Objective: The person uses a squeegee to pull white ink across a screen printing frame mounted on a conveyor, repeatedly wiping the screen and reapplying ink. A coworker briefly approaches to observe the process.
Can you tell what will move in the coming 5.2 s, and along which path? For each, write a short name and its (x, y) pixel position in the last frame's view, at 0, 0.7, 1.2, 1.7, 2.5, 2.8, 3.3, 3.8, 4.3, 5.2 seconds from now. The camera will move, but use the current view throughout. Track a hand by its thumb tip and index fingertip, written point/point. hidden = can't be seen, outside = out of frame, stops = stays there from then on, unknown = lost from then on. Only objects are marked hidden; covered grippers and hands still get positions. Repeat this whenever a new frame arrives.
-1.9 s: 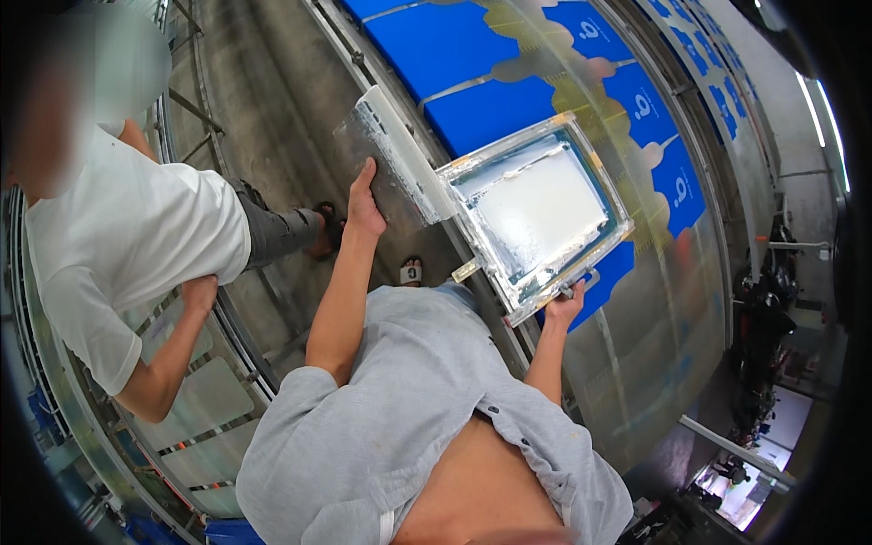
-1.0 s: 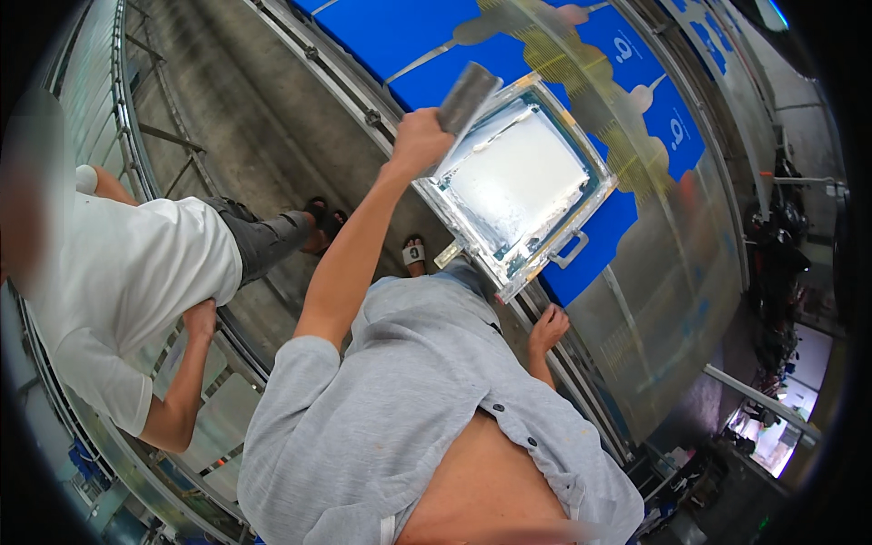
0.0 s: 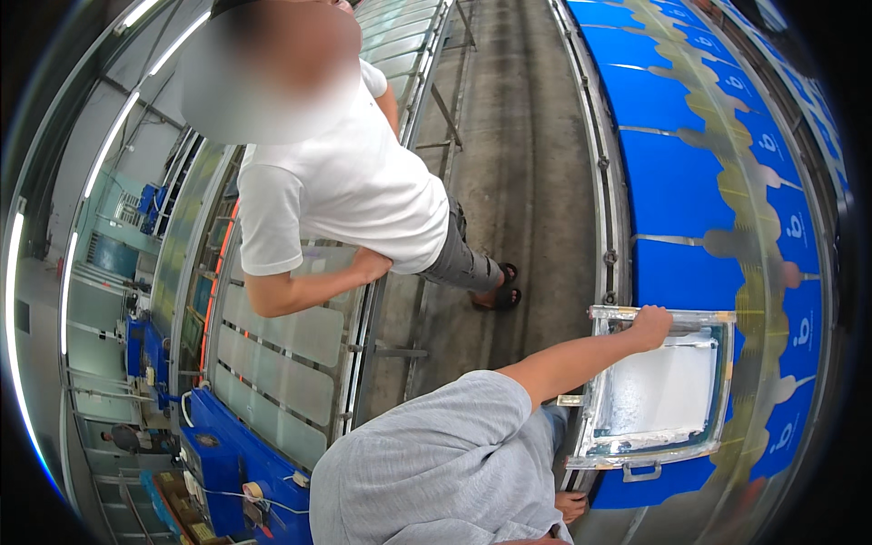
metal screen printing frame: (657, 388) (657, 388) (657, 388) (657, 388) (677, 409) (673, 453) (663, 452) (645, 449) (656, 446) (654, 444)
ink-stained squeegee: (659, 320) (662, 321) (656, 321) (647, 308) (662, 323) (664, 374) (678, 367) (702, 438) (660, 482) (612, 465)
left hand: (657, 331)/(658, 331) (659, 330)/(660, 330) (654, 328)/(655, 328) (649, 320)/(644, 307) (672, 314)/(666, 313) (673, 360)/(668, 365) (686, 360)/(681, 362) (692, 423)/(698, 421) (664, 479)/(657, 487) (613, 460)/(616, 458)
right hand: (583, 496)/(584, 504) (578, 492)/(579, 499) (577, 492)/(578, 498) (576, 494)/(579, 497) (661, 476)/(656, 474) (660, 515)/(651, 515) (648, 515)/(639, 514) (640, 513)/(631, 515) (645, 510)/(634, 512) (651, 504)/(642, 506)

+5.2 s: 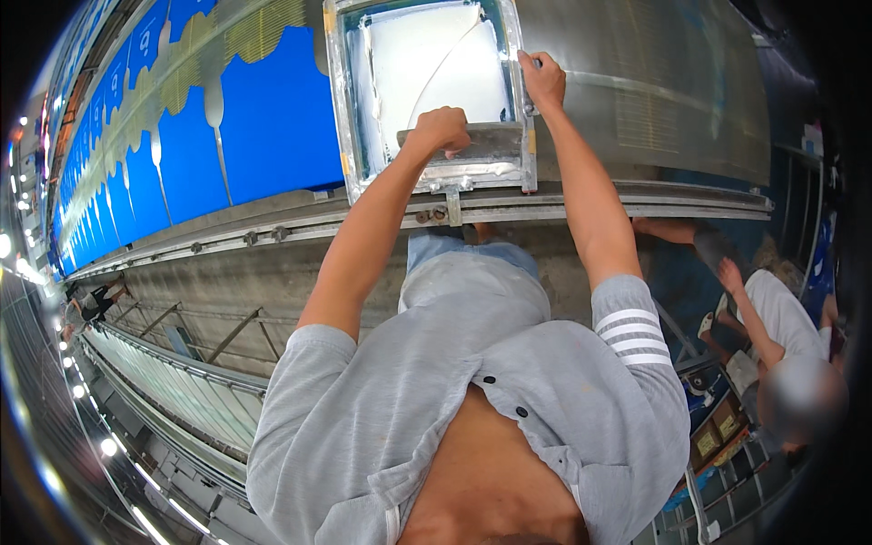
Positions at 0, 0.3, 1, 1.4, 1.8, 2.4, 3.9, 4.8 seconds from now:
metal screen printing frame: (433, 84) (429, 85) (429, 85) (429, 85) (429, 85) (436, 88) (295, 113) (287, 117)
ink-stained squeegee: (461, 143) (432, 125) (425, 56) (444, 166) (443, 144) (428, 16) (296, 180) (283, 60)
left hand: (450, 148)/(453, 137) (419, 125)/(426, 115) (394, 66)/(397, 65) (412, 172)/(416, 163) (429, 151)/(431, 141) (409, 27)/(417, 17) (278, 184)/(287, 175) (260, 77)/(266, 74)
right hand: (518, 53)/(529, 59) (491, 62)/(499, 56) (465, 50)/(460, 51) (476, 165)/(474, 157) (527, 66)/(547, 56) (537, 71)/(546, 70) (393, 77)/(405, 72) (312, 51)/(311, 52)

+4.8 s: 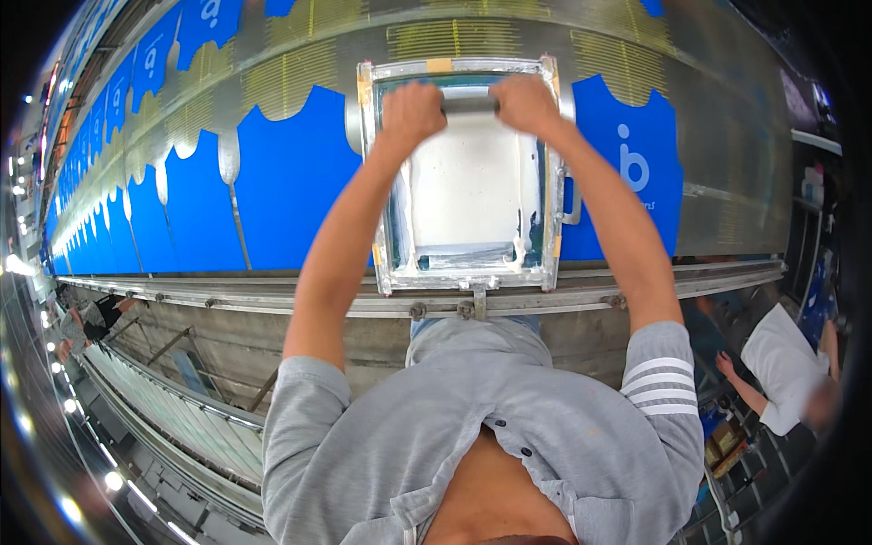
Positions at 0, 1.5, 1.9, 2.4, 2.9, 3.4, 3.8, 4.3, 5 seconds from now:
metal screen printing frame: (463, 174) (465, 173) (466, 171) (348, 171) (316, 183) stops
ink-stained squeegee: (466, 101) (466, 93) (464, 244) (354, 259) (322, 260) (320, 261) (312, 118) (314, 200) (332, 236)
left hand: (431, 112)/(433, 109) (447, 99)/(449, 86) (451, 247)/(463, 230) (341, 265)/(350, 250) (300, 261)/(310, 253) (304, 263)/(311, 259) (283, 132)/(289, 129) (288, 206)/(297, 197) (318, 243)/(324, 227)
right hand: (509, 106)/(501, 104) (565, 163)/(570, 159) (568, 149)/(573, 149) (453, 140)/(455, 138) (405, 160)/(410, 159) (391, 156)/(405, 150) (344, 116)/(340, 113) (345, 196)/(341, 196) (407, 161)/(426, 153)

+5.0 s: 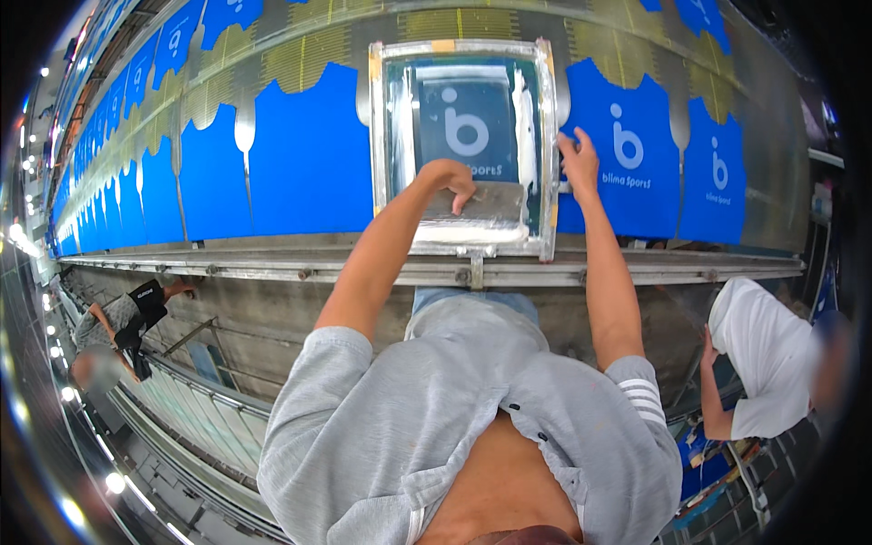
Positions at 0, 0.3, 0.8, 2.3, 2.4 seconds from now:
metal screen printing frame: (463, 147) (467, 148) (466, 149) (311, 160) (311, 160)
ink-stained squeegee: (466, 204) (466, 78) (464, 229) (314, 210) (316, 201)
left hand: (454, 209)/(453, 195) (443, 88)/(448, 81) (452, 233)/(466, 213) (298, 217)/(303, 212) (299, 208)/(303, 204)
right hand: (560, 138)/(569, 135) (565, 141)/(569, 141) (565, 128)/(568, 128) (347, 136)/(362, 127) (339, 157)/(352, 143)

